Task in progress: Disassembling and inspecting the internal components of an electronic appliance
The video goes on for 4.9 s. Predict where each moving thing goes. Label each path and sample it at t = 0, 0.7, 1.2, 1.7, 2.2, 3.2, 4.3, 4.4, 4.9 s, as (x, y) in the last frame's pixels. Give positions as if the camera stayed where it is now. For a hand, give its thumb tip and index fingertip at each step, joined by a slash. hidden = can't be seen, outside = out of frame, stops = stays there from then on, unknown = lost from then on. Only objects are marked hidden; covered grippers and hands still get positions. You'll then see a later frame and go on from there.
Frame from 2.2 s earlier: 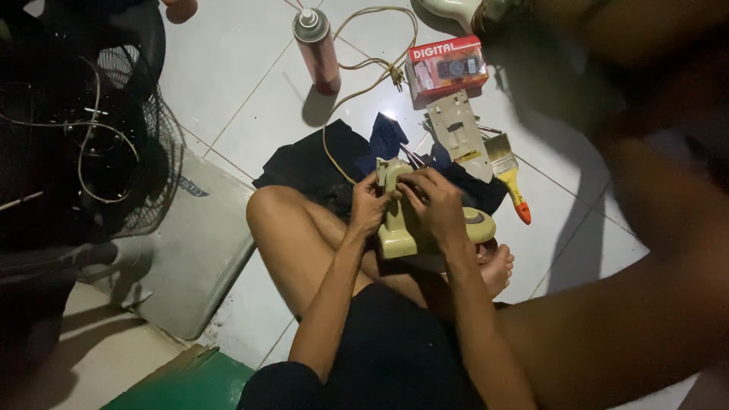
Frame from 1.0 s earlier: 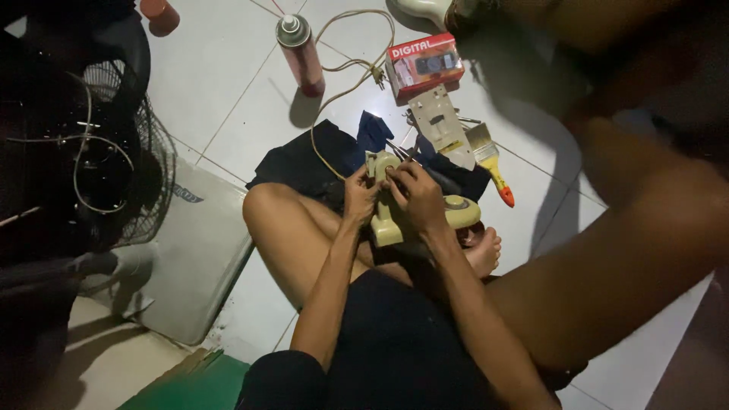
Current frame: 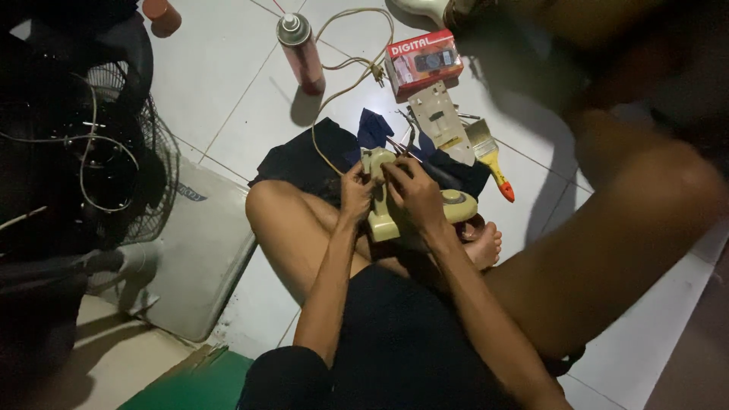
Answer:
beige plastic fan base housing: (401, 206) (389, 210) (385, 202) (370, 176) (370, 181) (354, 162) (383, 176) stops
long black-handled screwdriver: (434, 171) (434, 171) (434, 171) (434, 171) (434, 171) (423, 163) (411, 130) (422, 120) (458, 118)
left hand: (386, 178)/(377, 163) (379, 166)/(370, 162) (392, 170)/(397, 142) (367, 143)/(353, 126) (371, 156)/(349, 134) (329, 134)/(310, 134) (389, 160)/(365, 130) (387, 164)/(372, 127) (383, 159)/(393, 140)
right hand: (388, 182)/(384, 168) (414, 189)/(414, 160) (389, 202)/(399, 168) (360, 162)/(379, 146) (371, 163)/(372, 131) (426, 178)/(435, 166) (383, 161)/(397, 155) (386, 159)/(401, 157) (411, 157)/(430, 153)

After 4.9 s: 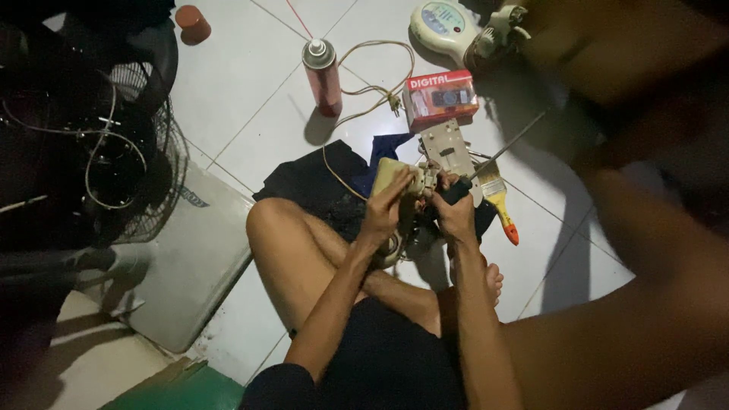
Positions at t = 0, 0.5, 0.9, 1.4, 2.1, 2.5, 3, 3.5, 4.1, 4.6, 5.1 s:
long black-handled screwdriver: (483, 166) (480, 167) (475, 170) (476, 166) (474, 165) (452, 162) (458, 193) (461, 197) (457, 188) stops
left hand: (400, 192)/(413, 175) (409, 182)/(403, 178) (409, 182)/(407, 178) (409, 184)/(409, 180) (403, 189)/(410, 178) (415, 203)/(402, 165) (400, 180)/(384, 162) (389, 170)/(374, 160) stops
right hand: (428, 193)/(447, 191) (430, 192)/(448, 192) (422, 194)/(442, 192) (423, 194)/(440, 194) (417, 189)/(438, 188) (402, 185)/(416, 165) (454, 240)/(464, 217) (481, 223)/(465, 200) (481, 218)/(470, 190) (488, 222)/(472, 190) (489, 210)/(467, 193)

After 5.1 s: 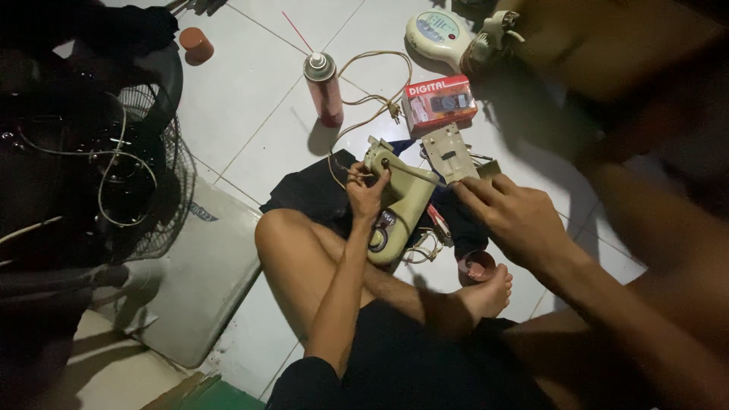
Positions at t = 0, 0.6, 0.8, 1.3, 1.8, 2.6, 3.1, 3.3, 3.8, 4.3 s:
right hand: (484, 205)/(462, 189) (491, 180)/(519, 158) (503, 222)/(504, 177) (492, 176)/(537, 192) (483, 187)/(527, 182) (489, 183)/(531, 178) (493, 173)/(533, 174) (487, 205)/(516, 158) (486, 204)/(518, 156) (488, 192)/(522, 159)

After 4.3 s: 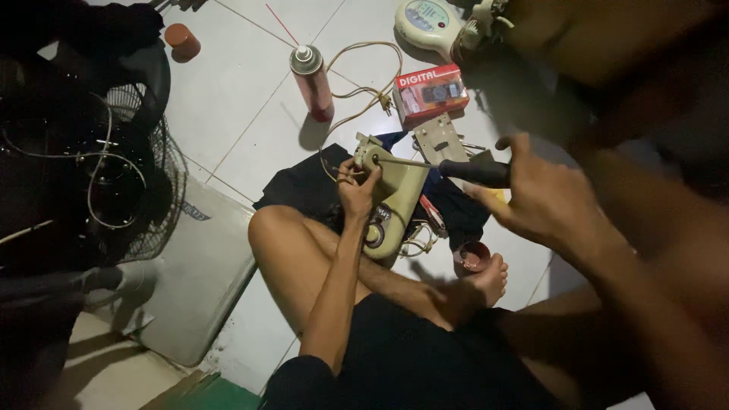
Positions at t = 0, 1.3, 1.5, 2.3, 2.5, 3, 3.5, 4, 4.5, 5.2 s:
right hand: (479, 185)/(512, 150) (477, 179)/(519, 172) (480, 174)/(523, 175) (481, 201)/(510, 166) (471, 170)/(524, 174) (478, 183)/(515, 176) (470, 190)/(506, 174) (486, 198)/(497, 163) (490, 203)/(503, 161) (473, 185)/(518, 175)

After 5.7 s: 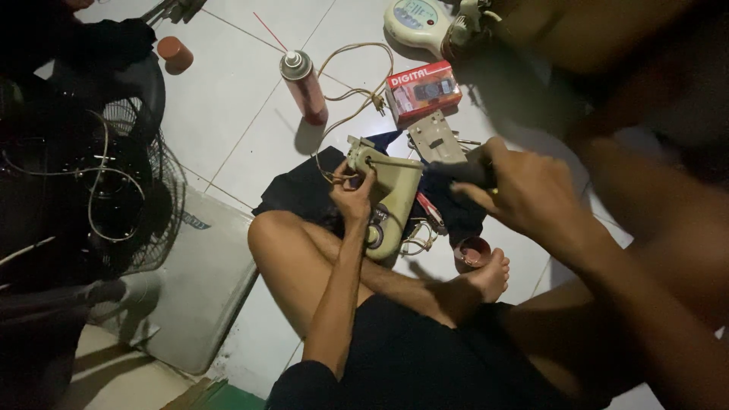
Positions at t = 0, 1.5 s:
right hand: (464, 189)/(490, 164) (469, 190)/(499, 149)

